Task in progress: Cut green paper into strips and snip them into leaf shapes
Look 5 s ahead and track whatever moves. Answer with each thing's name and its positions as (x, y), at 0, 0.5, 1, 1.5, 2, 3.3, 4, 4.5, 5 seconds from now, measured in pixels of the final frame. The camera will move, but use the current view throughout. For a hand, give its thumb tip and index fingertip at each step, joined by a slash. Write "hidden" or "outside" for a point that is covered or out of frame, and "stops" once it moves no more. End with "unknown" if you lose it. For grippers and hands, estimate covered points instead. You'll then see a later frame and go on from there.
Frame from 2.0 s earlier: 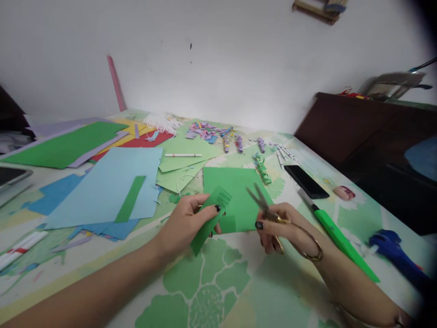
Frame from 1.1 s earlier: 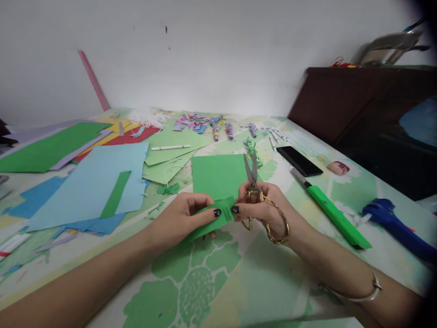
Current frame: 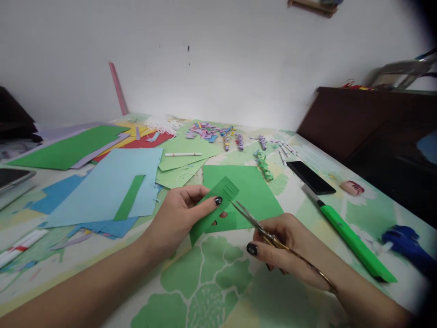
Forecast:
green paper strip with fringe cuts: (212, 210) (218, 221) stops
gold-handled scissors: (266, 236) (256, 239) (253, 237) stops
left hand: (224, 201)/(223, 204) (231, 211)/(228, 216) (229, 211)/(228, 215) (230, 213)/(228, 215) (229, 211)/(229, 214) stops
right hand: (249, 243)/(261, 260) (235, 249)/(250, 263) (231, 243)/(246, 260) (233, 243)/(250, 262) (233, 238)/(253, 261) (232, 242)/(258, 259) (232, 248)/(250, 262) (232, 249)/(250, 262) (232, 242)/(251, 261)

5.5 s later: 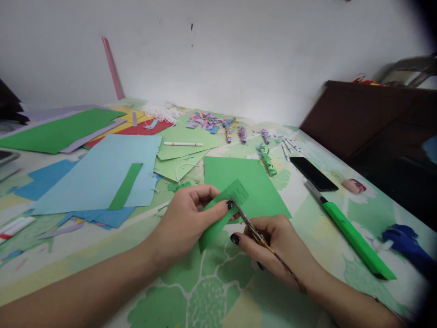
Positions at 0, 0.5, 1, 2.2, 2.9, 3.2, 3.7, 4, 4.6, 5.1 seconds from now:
right hand: (235, 237)/(258, 255) (235, 239)/(261, 256) (235, 240)/(263, 256) (235, 238)/(258, 256) (235, 245)/(252, 258) (234, 244)/(249, 258) (233, 239)/(253, 256) (233, 238)/(253, 257) (233, 239)/(255, 257) (235, 244)/(249, 256)

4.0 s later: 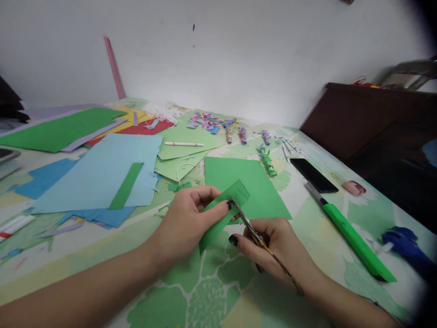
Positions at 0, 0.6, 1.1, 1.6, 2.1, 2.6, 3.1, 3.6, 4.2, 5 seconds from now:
right hand: (234, 238)/(254, 258) (233, 240)/(256, 258) (236, 244)/(250, 257) (234, 247)/(252, 256) (233, 244)/(250, 256) (232, 240)/(251, 257) (231, 240)/(254, 258) (232, 240)/(255, 257) (233, 248)/(251, 257) (232, 238)/(251, 256)

